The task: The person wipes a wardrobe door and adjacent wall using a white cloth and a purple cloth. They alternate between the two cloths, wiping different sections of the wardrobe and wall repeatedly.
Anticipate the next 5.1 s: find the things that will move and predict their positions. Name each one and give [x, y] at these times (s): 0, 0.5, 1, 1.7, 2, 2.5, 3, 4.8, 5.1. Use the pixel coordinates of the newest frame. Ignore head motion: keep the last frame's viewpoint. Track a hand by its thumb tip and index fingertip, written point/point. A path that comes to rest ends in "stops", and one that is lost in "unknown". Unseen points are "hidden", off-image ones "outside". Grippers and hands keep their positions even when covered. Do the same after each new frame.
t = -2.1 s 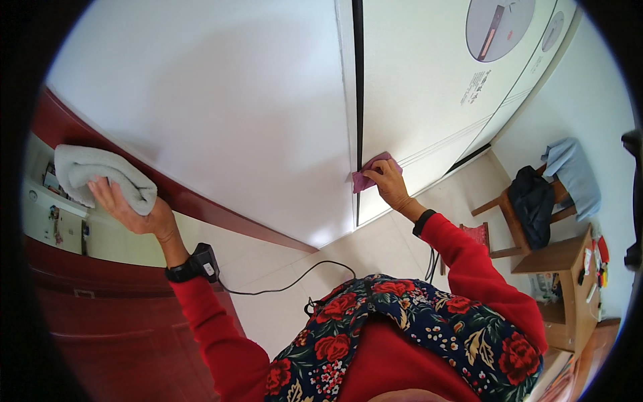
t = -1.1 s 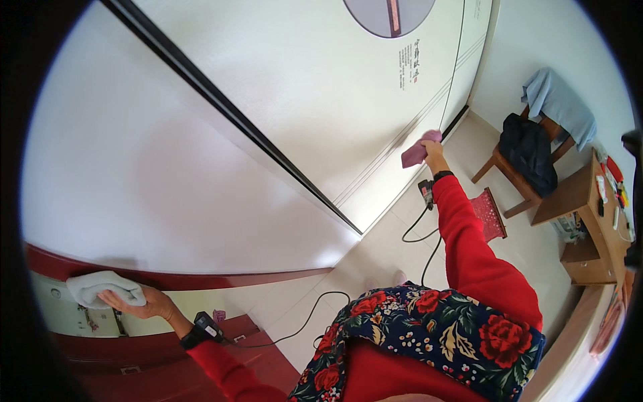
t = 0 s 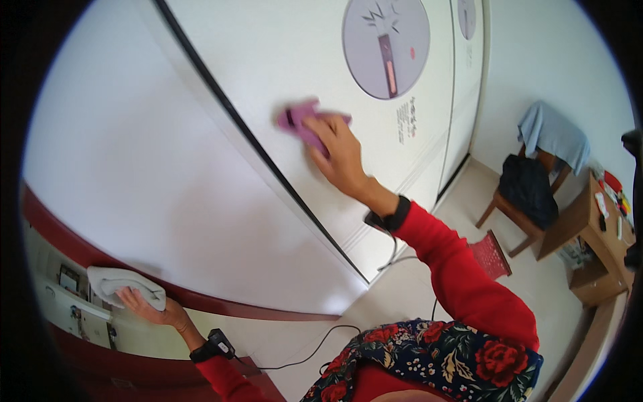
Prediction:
white cloth: [126, 284] [130, 282] [132, 282] [128, 284] [139, 284] [214, 354] [239, 364] [253, 347] [226, 358]
purple cloth: [309, 123] [339, 29] outside [302, 162] [330, 202] [353, 237] [391, 215] [340, 266] [309, 299]
left hand: [143, 290]/[132, 286] [149, 287]/[136, 284] [154, 287]/[139, 285] [149, 289]/[134, 284] [160, 295]/[143, 287] [202, 360]/[200, 357] [230, 372]/[226, 368] [243, 351]/[239, 349] [217, 362]/[216, 355]
right hand: [315, 146]/[307, 121] [337, 42]/[338, 20] outside [312, 174]/[300, 162] [335, 212]/[326, 201] [361, 239]/[354, 233] [388, 211]/[391, 204] [335, 259]/[330, 254] [299, 292]/[299, 288]

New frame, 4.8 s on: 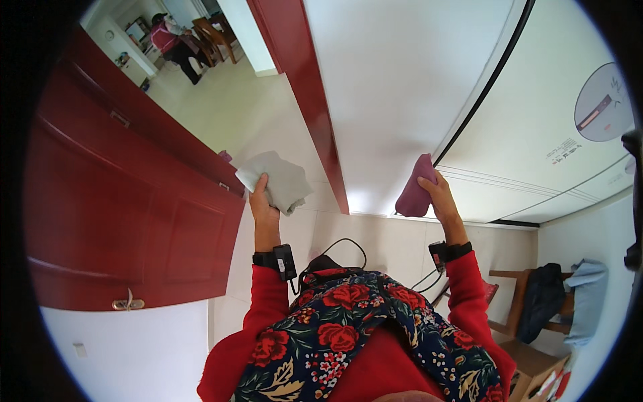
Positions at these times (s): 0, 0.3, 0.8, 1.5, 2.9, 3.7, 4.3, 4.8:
white cloth: [275, 180] [239, 169] [227, 178] [257, 158] [322, 128] outside hidden outside
purple cloth: [417, 187] [366, 185] [337, 185] [300, 104] [307, 93] [302, 92] stops
left hand: [263, 176]/[261, 171] [227, 166]/[231, 160] [216, 174]/[222, 168] [248, 153]/[254, 148] [321, 114]/[327, 116] outside unknown
right hand: [421, 178]/[419, 170] [366, 172]/[366, 168] [341, 179]/[346, 174] [301, 100]/[311, 93] [317, 97]/[307, 71] [312, 93]/[303, 69] stops

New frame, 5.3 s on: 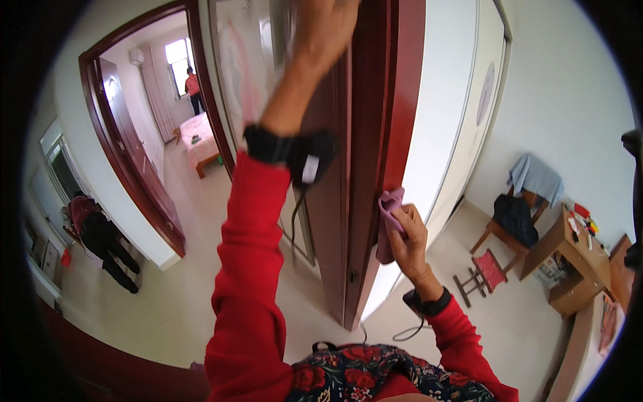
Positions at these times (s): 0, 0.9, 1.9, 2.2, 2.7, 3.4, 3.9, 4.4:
white cloth: [324, 142] [342, 258] [316, 309] [321, 310] [334, 304] [321, 264] [307, 237] [297, 264]
purple cloth: [389, 222] [393, 246] [410, 228] [388, 206] [388, 211] [391, 213] [389, 214] [388, 218]
left hand: outside [338, 273]/[359, 264] [310, 308]/[310, 296] [313, 299]/[314, 297] [328, 291]/[327, 293] [313, 253]/[316, 251] [295, 229]/[300, 225] [288, 253]/[289, 252]
right hand: [392, 224]/[388, 205] [394, 237]/[392, 223] [418, 215]/[422, 199] [391, 203]/[385, 183] [395, 209]/[385, 187] [395, 212]/[389, 192] [392, 212]/[385, 193] [391, 215]/[382, 197]

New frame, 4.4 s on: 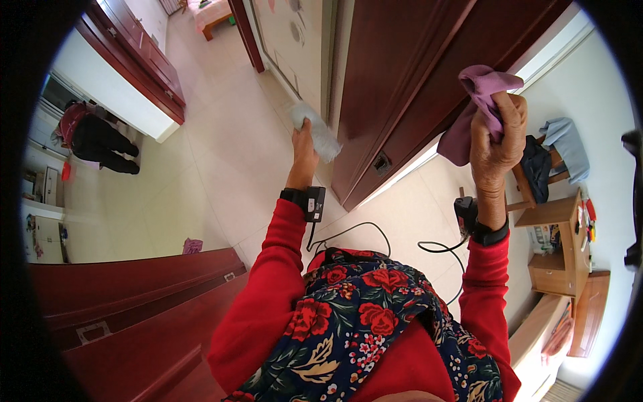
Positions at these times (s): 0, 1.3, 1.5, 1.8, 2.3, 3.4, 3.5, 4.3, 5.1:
white cloth: [315, 132] [345, 167] [345, 159] [348, 145] [350, 103] [410, 86] [401, 108] [326, 152] [305, 172]
purple cloth: [477, 112] [477, 113] [477, 114] [470, 113] [468, 142] [492, 171] [487, 163] [448, 133] [379, 180]
left hand: [307, 118]/[307, 116] [339, 159]/[340, 154] [336, 142]/[343, 143] [339, 128]/[343, 128] [339, 86]/[339, 83] [412, 120]/[430, 105] [397, 133]/[415, 121] [316, 142]/[312, 132] [297, 161]/[294, 154]
right hand: [477, 109]/[484, 84] [482, 107]/[489, 88] [478, 110]/[487, 86] [469, 113]/[477, 87] [483, 133]/[486, 113] [506, 160]/[510, 148] [500, 154]/[505, 139] [454, 126]/[468, 113] [392, 172]/[396, 167]

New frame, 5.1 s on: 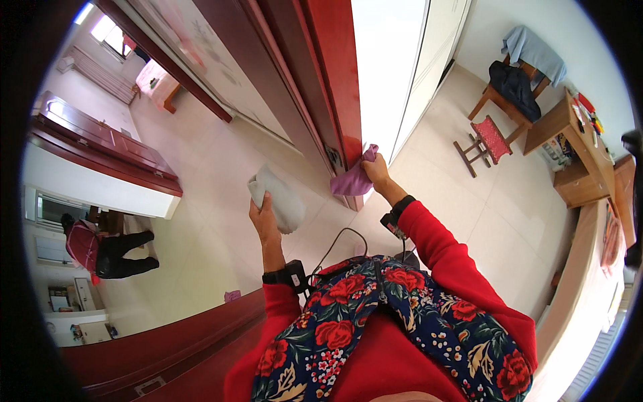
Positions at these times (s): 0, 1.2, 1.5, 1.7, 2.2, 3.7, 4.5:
white cloth: [278, 199] [286, 198] [286, 199] [288, 197] [287, 204] [278, 220] [301, 198]
purple cloth: [355, 175] hidden hidden outside [356, 110] [367, 185] [356, 91]
left hand: [266, 193]/[264, 187] [275, 191]/[272, 185] [277, 192]/[275, 187] [279, 190]/[276, 185] [278, 196]/[275, 190] [270, 213]/[266, 208] [294, 190]/[291, 185]

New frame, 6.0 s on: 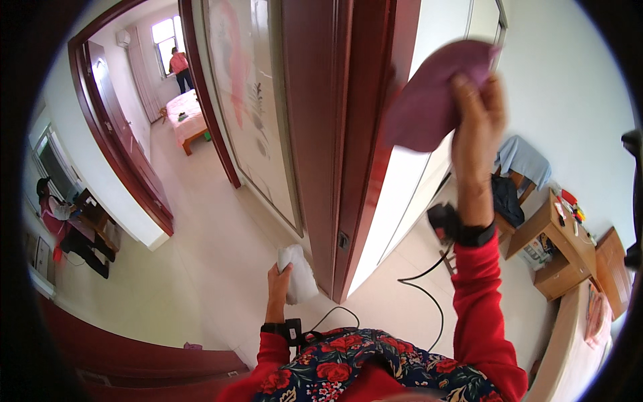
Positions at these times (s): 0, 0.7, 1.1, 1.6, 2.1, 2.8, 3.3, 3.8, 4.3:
white cloth: [297, 273] [285, 276] [284, 274] [275, 296] [287, 290] [325, 265] [299, 165] [326, 273] [322, 275]
purple cloth: [440, 96] [383, 27] [365, 204] [325, 205] [337, 168] [360, 101] [369, 111] [361, 113] [355, 225]
left hand: [290, 264]/[288, 261] [278, 267]/[278, 265] [275, 266]/[275, 264] [270, 286]/[269, 285] [278, 281]/[278, 279] [321, 266]/[317, 255] [308, 178]/[302, 164] [326, 267]/[324, 259] [319, 270]/[322, 265]
right hand: [459, 81]/[461, 66] [364, 30]/[344, 26] [352, 224]/[344, 218] [348, 203]/[331, 200] [366, 84]/[357, 83] [380, 113]/[373, 93] [369, 107]/[362, 95] [366, 107]/[355, 100] [375, 226]/[362, 221]

